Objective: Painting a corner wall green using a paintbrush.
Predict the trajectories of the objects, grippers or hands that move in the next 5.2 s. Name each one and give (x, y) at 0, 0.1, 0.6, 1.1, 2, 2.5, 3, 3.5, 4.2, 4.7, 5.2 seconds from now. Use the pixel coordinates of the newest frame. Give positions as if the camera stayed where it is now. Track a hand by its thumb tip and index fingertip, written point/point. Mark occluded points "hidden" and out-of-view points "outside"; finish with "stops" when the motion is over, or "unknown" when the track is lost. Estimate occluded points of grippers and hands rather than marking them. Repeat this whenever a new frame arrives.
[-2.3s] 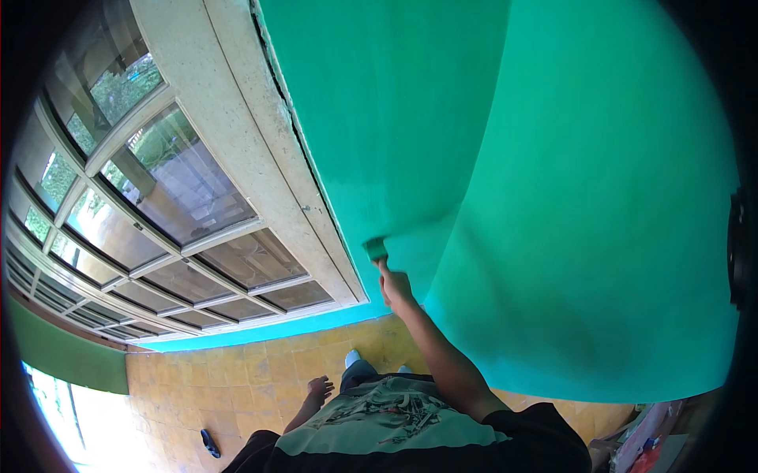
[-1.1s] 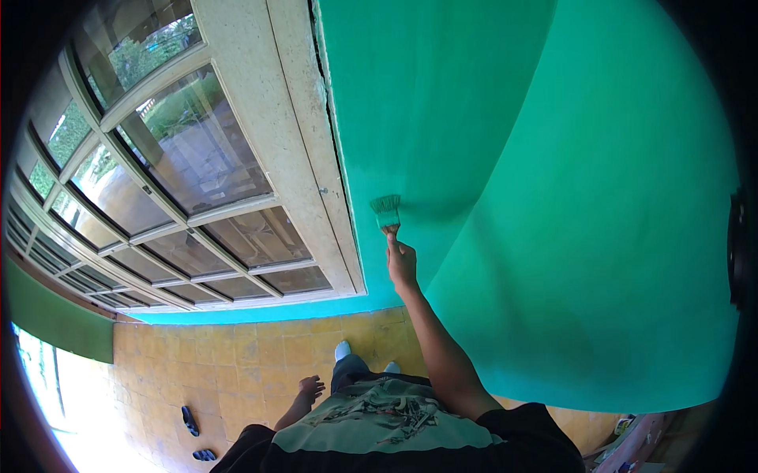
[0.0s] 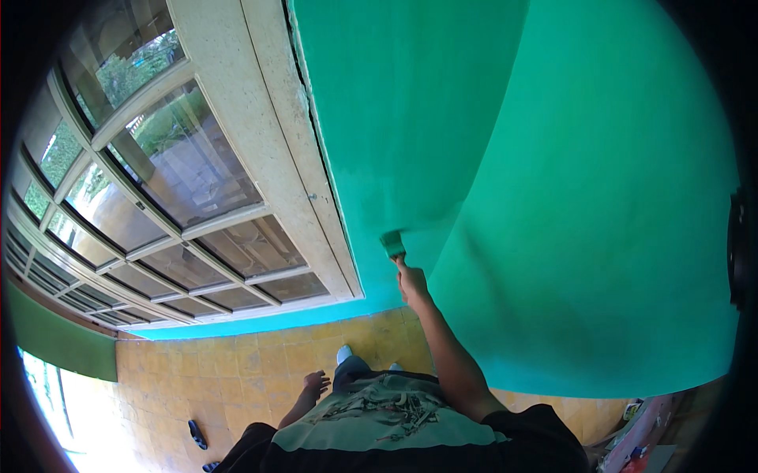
wooden-handled paintbrush: (397, 253) (395, 244) (392, 226) (391, 216) (397, 217) (393, 218) (397, 249) (394, 206) (393, 188) (397, 194) (390, 233)
right hand: (399, 255)/(401, 280) (397, 243)/(399, 269) (393, 232)/(395, 253) (394, 225)/(395, 251) (400, 226)/(402, 252) (399, 226)/(399, 255) (399, 248)/(402, 272) (396, 215)/(394, 238) (402, 200)/(399, 228) (403, 202)/(398, 224) (395, 239)/(391, 257)

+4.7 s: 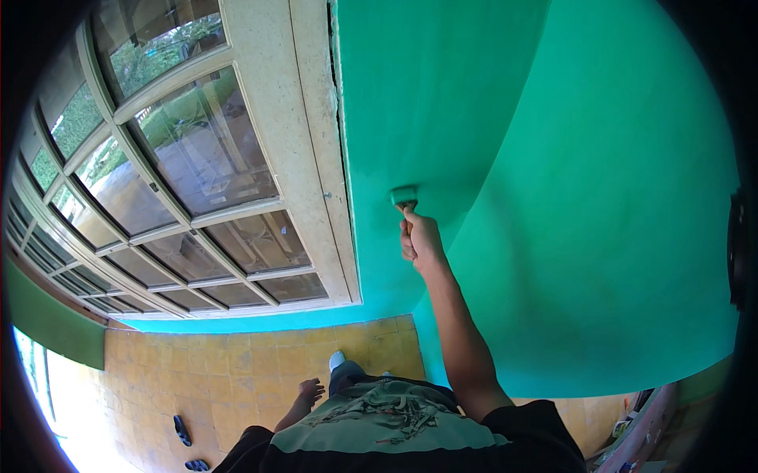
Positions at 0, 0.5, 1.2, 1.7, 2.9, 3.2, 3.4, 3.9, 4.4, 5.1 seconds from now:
wooden-handled paintbrush: (405, 202) (395, 240) (391, 224) (403, 212) (394, 211) (393, 209) (389, 233) (404, 201) (398, 193) (398, 207)
left hand: (318, 379)/(320, 380) (318, 386)/(320, 387) (316, 386)/(319, 387) (318, 384)/(321, 386) (317, 375)/(319, 377) (315, 378)/(317, 380) (313, 383)/(315, 384) (317, 381)/(319, 383) (317, 382)/(319, 384) (303, 370)/(305, 371)
right hand: (410, 210)/(404, 230) (399, 246)/(394, 263) (395, 232)/(386, 247) (407, 225)/(398, 239) (397, 221)/(394, 228) (399, 223)/(389, 227) (393, 244)/(388, 247) (410, 214)/(406, 218) (403, 203)/(396, 212) (402, 215)/(399, 227)

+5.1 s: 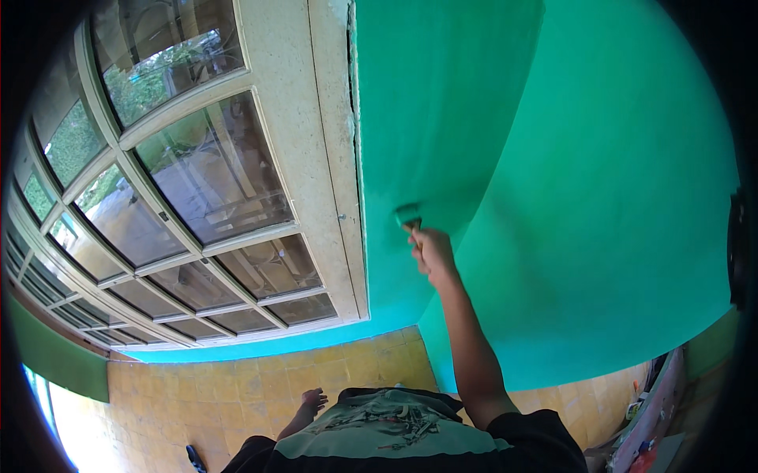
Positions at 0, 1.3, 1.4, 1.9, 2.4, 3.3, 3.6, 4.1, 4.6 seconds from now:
wooden-handled paintbrush: (411, 221) (410, 237) (407, 227) (406, 263) (409, 218) (404, 264) (413, 207) (407, 244) (405, 259)
right hand: (415, 228)/(413, 240) (411, 245)/(410, 256) (411, 236)/(409, 247) (410, 266)/(412, 271) (413, 236)/(416, 235) (409, 267)/(414, 272) (416, 227)/(417, 230) (411, 255)/(415, 262) (408, 266)/(412, 272)

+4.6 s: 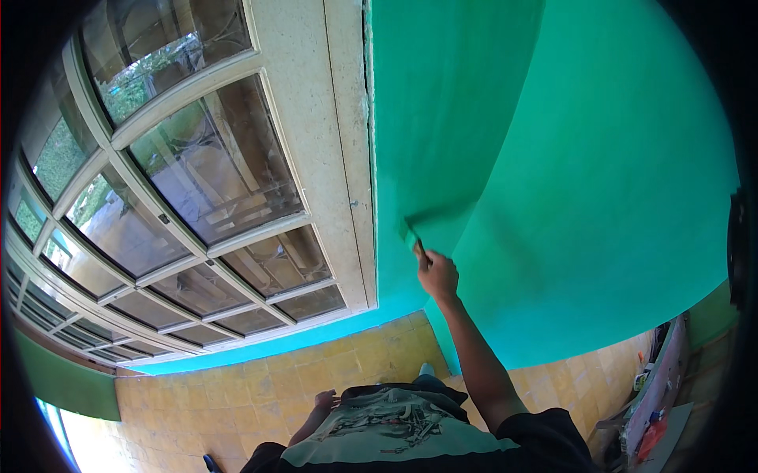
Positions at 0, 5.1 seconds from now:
wooden-handled paintbrush: (416, 244) (405, 194)
right hand: (419, 250)/(423, 256) (415, 214)/(416, 214)

